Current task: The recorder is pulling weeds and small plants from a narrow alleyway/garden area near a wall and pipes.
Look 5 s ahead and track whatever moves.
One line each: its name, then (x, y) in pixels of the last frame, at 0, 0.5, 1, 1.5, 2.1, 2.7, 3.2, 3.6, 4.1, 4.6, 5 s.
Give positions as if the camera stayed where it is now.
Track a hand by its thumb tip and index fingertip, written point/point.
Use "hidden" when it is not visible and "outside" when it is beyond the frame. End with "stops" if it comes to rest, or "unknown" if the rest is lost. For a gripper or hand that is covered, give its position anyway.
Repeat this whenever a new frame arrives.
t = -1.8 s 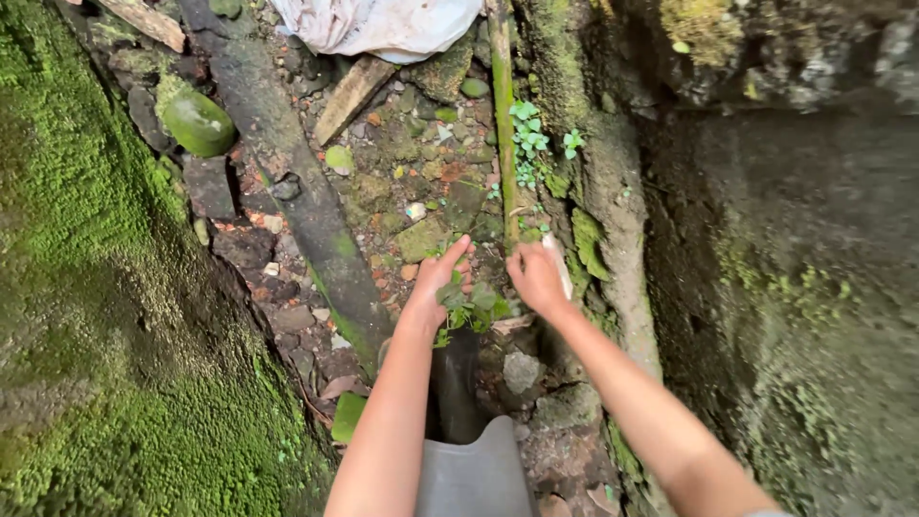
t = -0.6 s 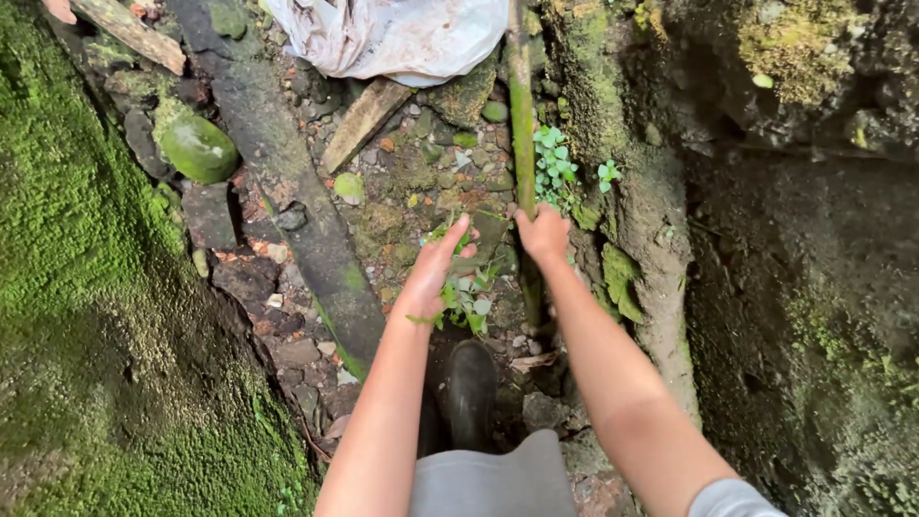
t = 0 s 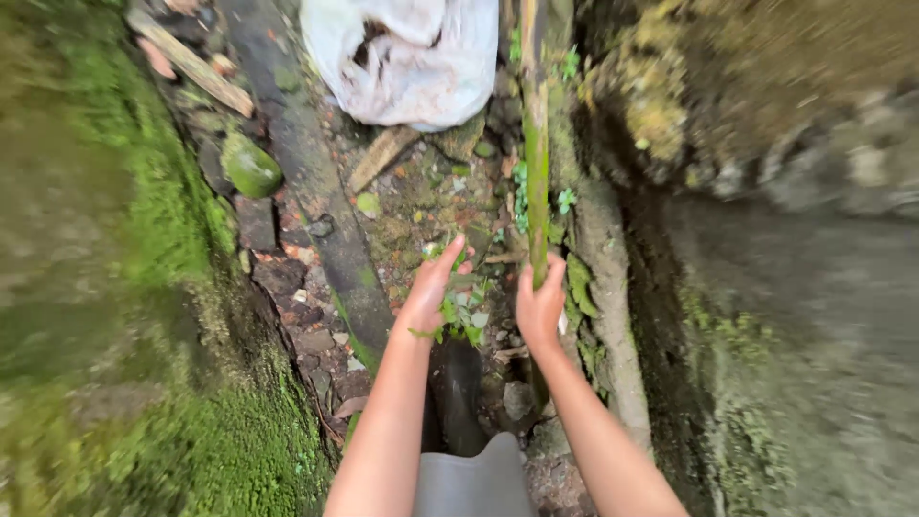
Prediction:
bunch of green weeds: (459, 304) (453, 368) (178, 436) (188, 442) (413, 320) (447, 212) (451, 209) (457, 222) (465, 230) stops
long mossy stick: (536, 144) (547, 82) (292, 118) (203, 168) stops
left hand: (461, 238)/(475, 256) (433, 271)/(466, 279) (73, 347)/(159, 333) (93, 347)/(201, 324) (407, 217)/(432, 235) (464, 155)/(470, 175) (468, 157)/(473, 176) (471, 172)/(476, 190) (481, 179)/(487, 197) (471, 182)/(476, 201) (472, 182)/(480, 201)
right hand: (531, 266)/(547, 258) (581, 344)/(606, 303) (271, 374)/(275, 304) (406, 396)/(411, 390) (522, 313)/(509, 321) (541, 185)/(524, 199) (525, 185)/(523, 181) (507, 206)/(499, 215) (521, 206)/(527, 228) (523, 216)/(522, 228) (497, 233)/(498, 242)

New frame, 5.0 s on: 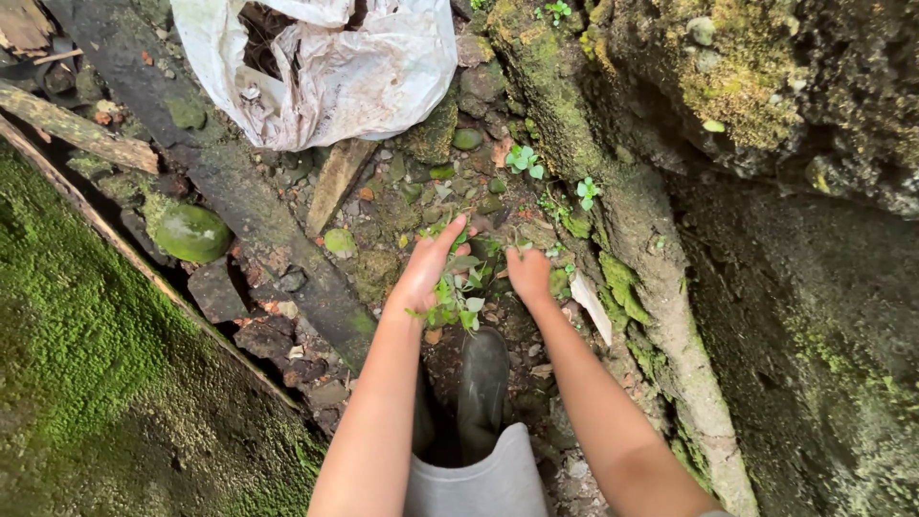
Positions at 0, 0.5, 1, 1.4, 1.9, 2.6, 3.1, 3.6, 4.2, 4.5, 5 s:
bunch of green weeds: (457, 289) (448, 292) (437, 275) (437, 267) (466, 300) (482, 318) (520, 427) (572, 512) (370, 360) (40, 376) hidden
small round-leaved plant: (524, 161) (524, 161) (526, 153) (524, 164) (568, 230) (574, 219) (523, 276) hidden hidden hidden hidden
left hand: (460, 218)/(477, 234) (453, 219)/(469, 236) (445, 205)/(460, 221) (444, 197)/(458, 216) (484, 215)/(494, 231) (504, 226)/(509, 241) (555, 298)/(532, 282) (598, 304)/(618, 299) outside/(364, 93) unknown
right hand: (508, 247)/(511, 253) (500, 230)/(506, 246) (506, 147)/(506, 164) (520, 152)/(504, 147) (569, 223)/(553, 218) (580, 213)/(561, 224) (521, 336)/(509, 352) outside/(642, 391) (873, 214)/(732, 191) (813, 59)/(779, 81) outside/(606, 19)

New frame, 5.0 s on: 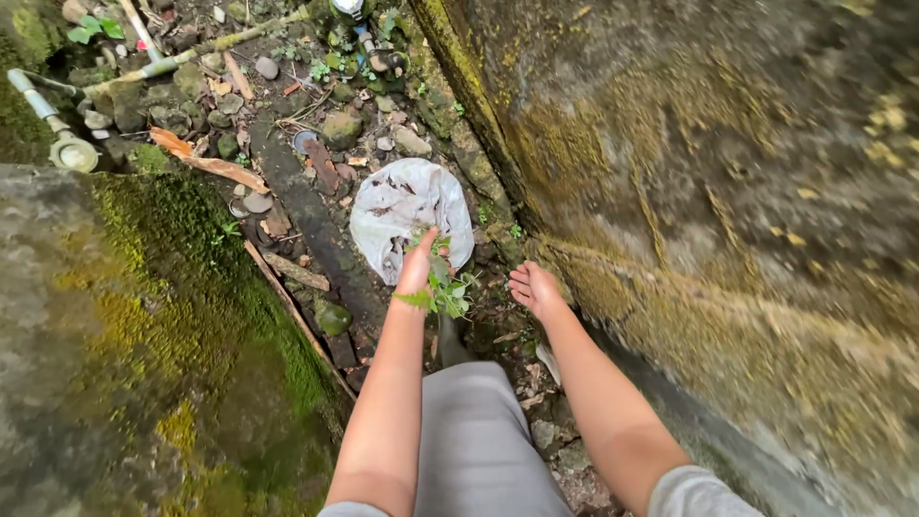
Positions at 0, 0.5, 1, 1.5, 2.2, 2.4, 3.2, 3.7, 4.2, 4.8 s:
bunch of green weeds: (442, 284) (433, 250) (424, 242) (428, 246) (417, 256) (394, 257) (354, 265) (273, 198) (107, 86) (77, 88)
left hand: (433, 229)/(441, 237) (431, 203)/(436, 212) (427, 200)/(433, 208) (431, 203)/(436, 213) (427, 216)/(431, 223) (394, 213)/(401, 222) (328, 207)/(346, 212) (241, 117)/(267, 131) outside/(117, 9) outside/(79, 18)
right hand: (524, 261)/(516, 268) (512, 243)/(499, 251) (527, 226)/(510, 225) (490, 232)/(486, 231) (424, 237)/(424, 232) (434, 229)/(429, 227) (378, 220)/(366, 229) (327, 146)/(316, 158) (204, 36)/(197, 48) outside

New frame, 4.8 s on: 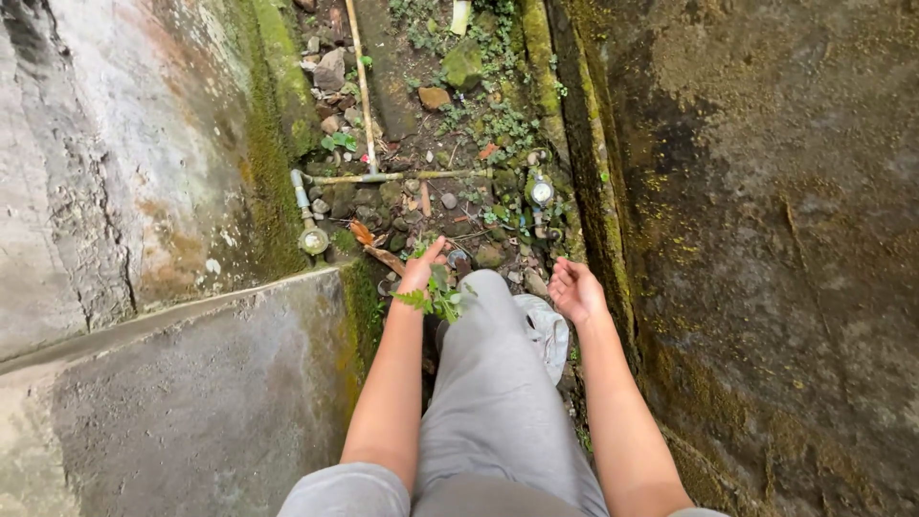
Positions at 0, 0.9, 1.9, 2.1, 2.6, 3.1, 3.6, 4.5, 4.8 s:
bunch of green weeds: (438, 292) (447, 148) (480, 129) (484, 151) (499, 204) (498, 200) (492, 200) (498, 205) (497, 205)
left hand: (442, 238)/(447, 248) (459, 94)/(464, 109) (514, 89)/(512, 107) (514, 109)/(512, 126) (518, 170)/(517, 183) (516, 178)/(516, 188) (510, 178)/(509, 188) (516, 183)/(515, 193) (516, 183)/(515, 194)
right hand: (569, 261)/(559, 258) (564, 181)/(554, 183) (585, 222)/(575, 219) (577, 240)/(566, 238) (587, 241)/(573, 241) (556, 206)/(549, 219) (542, 221)/(539, 225) (559, 208)/(545, 205) (552, 214)/(547, 213)

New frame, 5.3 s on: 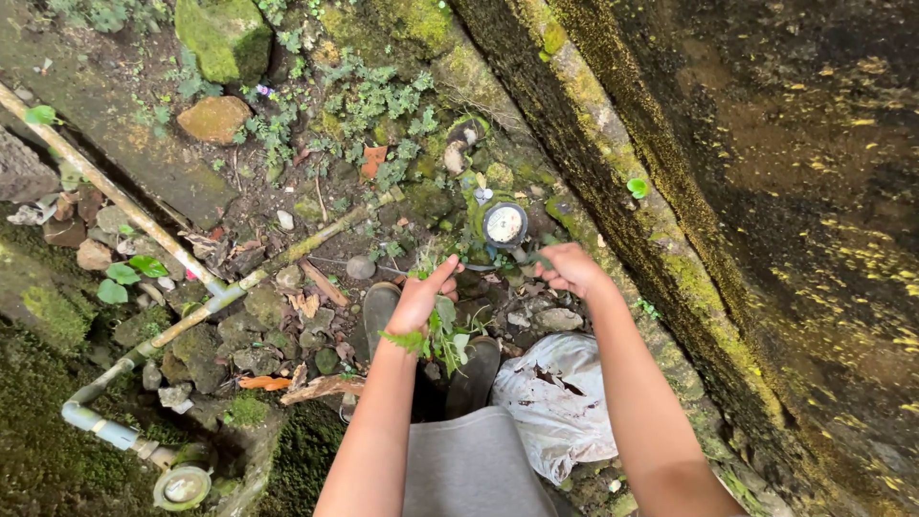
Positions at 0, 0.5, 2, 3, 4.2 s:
bunch of green weeds: (442, 327) (481, 317) (422, 312) (397, 311) (366, 325)
left hand: (453, 259)/(463, 271) (514, 250)/(522, 265) (412, 241)/(415, 269) (389, 249)/(393, 277) (352, 268)/(358, 296)
right hand: (541, 251)/(537, 263) (495, 294)/(492, 283) (466, 284)/(464, 284) (489, 272)/(487, 281) (432, 298)/(437, 298)

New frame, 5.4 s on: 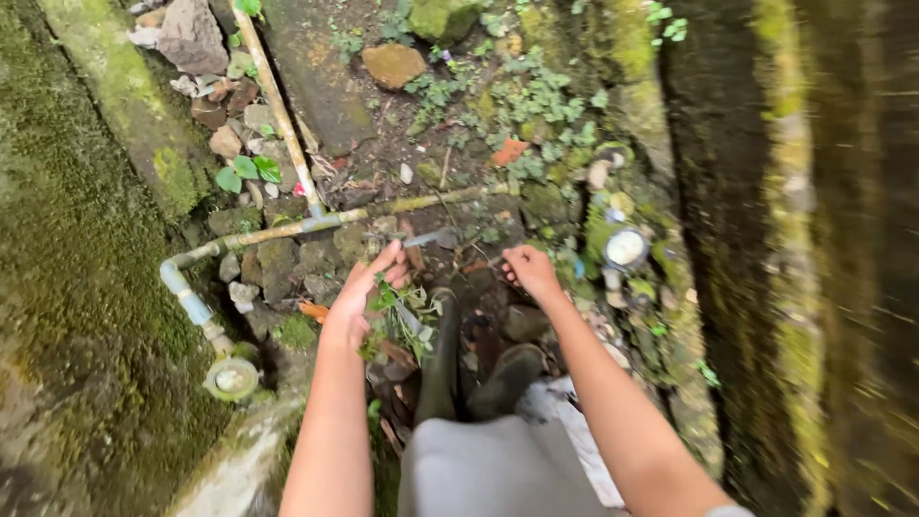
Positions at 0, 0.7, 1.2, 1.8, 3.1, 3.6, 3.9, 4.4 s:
bunch of green weeds: (401, 313) (405, 281) (407, 267) (410, 254) (421, 261) (428, 266) (451, 283) (491, 278)
thin stalk with gray scrap: (448, 241) (459, 225) (427, 219) (409, 200) (430, 212) (436, 211) (467, 223) (500, 209)
left hand: (396, 240)/(399, 261) (428, 239)/(414, 248) (414, 218)/(405, 229) (407, 200)/(422, 204) (426, 214)/(440, 223) (433, 218)/(445, 226) (470, 238)/(466, 240) (505, 228)/(502, 239)
right hand: (507, 248)/(501, 257) (451, 266)/(456, 266) (500, 242)/(518, 253) (492, 210)/(494, 250) (480, 242)/(485, 254) (473, 245)/(479, 261) (474, 269)/(485, 289) (544, 257)/(522, 268)

